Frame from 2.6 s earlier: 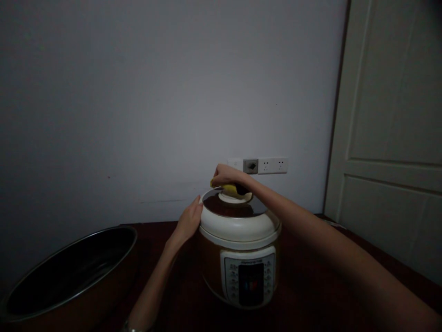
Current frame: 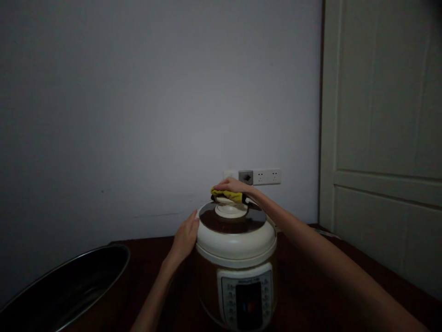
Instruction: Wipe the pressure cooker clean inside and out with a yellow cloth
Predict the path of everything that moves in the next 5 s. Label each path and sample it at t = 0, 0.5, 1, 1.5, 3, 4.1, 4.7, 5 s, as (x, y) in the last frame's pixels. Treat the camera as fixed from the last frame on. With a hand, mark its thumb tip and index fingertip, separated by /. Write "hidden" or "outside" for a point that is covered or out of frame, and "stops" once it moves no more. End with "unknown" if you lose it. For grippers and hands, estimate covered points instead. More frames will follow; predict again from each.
yellow and gray cloth: (230, 196) (244, 207) (234, 202) (226, 197) (190, 172) (218, 192) (211, 199) (199, 195)
left hand: (198, 218)/(198, 211) (197, 218)/(199, 211) (197, 219)/(198, 211) (198, 219)/(199, 211) (193, 173)/(185, 164) (217, 195)/(225, 194) (209, 201)/(216, 202) (192, 190)/(199, 186)
right hand: (214, 189)/(218, 197) (239, 189)/(237, 200) (204, 205)/(204, 204) (216, 187)/(221, 191) (284, 207)/(280, 193) (272, 216)/(269, 205) (271, 216)/(265, 214) (272, 216)/(264, 214)

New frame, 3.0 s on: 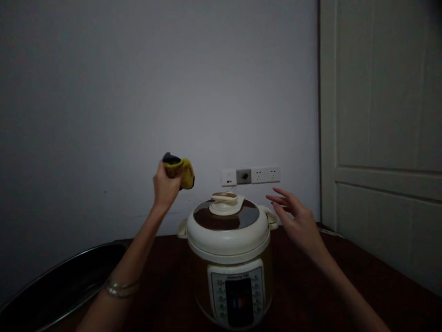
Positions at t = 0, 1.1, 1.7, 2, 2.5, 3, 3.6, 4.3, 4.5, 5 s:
yellow and gray cloth: (182, 171) (213, 191) (204, 197) (192, 193) (206, 192) (195, 202) (181, 218) (178, 229) (177, 238) (220, 254)
left hand: (184, 171)/(176, 163) (211, 193)/(219, 192) (202, 198)/(210, 199) (185, 188)/(192, 184) (209, 189)/(212, 191) (196, 201)/(200, 205) (181, 222)/(180, 237) (184, 233)/(180, 248) (178, 243)/(173, 261) (213, 237)/(225, 234)
right hand: (273, 203)/(271, 189) (264, 213)/(263, 203) (263, 213)/(258, 211) (264, 213)/(258, 211) (263, 214)/(257, 214) (264, 215)/(258, 213) (264, 216)/(257, 212) (264, 216)/(259, 214) (265, 215)/(260, 212) (221, 266)/(222, 227)

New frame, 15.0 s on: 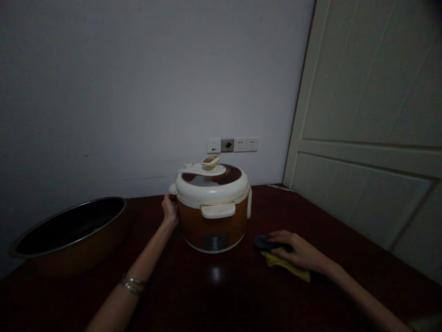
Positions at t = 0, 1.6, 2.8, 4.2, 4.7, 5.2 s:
yellow and gray cloth: (280, 257) (250, 191) hidden (240, 224) (184, 226) (192, 230)
right hand: (273, 251)/(265, 238) (247, 178)/(242, 184) unknown

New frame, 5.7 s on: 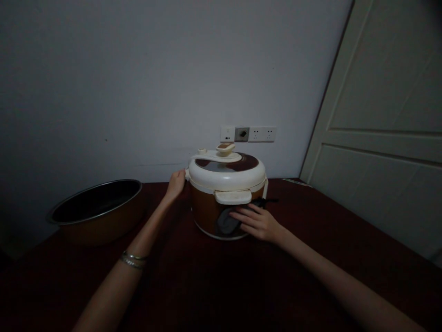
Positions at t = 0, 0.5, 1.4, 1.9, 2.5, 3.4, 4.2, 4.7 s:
yellow and gray cloth: (232, 219) (251, 226) (262, 222) (255, 234) (191, 259) (182, 245) (188, 203) hidden
left hand: (184, 171)/(189, 177) (183, 171)/(189, 177) (183, 175)/(187, 182) (183, 175)/(188, 182) (180, 172)/(185, 178) (170, 213)/(168, 213) (183, 187)/(185, 185) unknown
right hand: (242, 229)/(237, 231) (254, 228)/(252, 225) (256, 212)/(255, 214) (252, 232)/(253, 230) (196, 253)/(193, 242) (218, 239)/(206, 259) (267, 182)/(264, 174) (267, 181)/(262, 173)

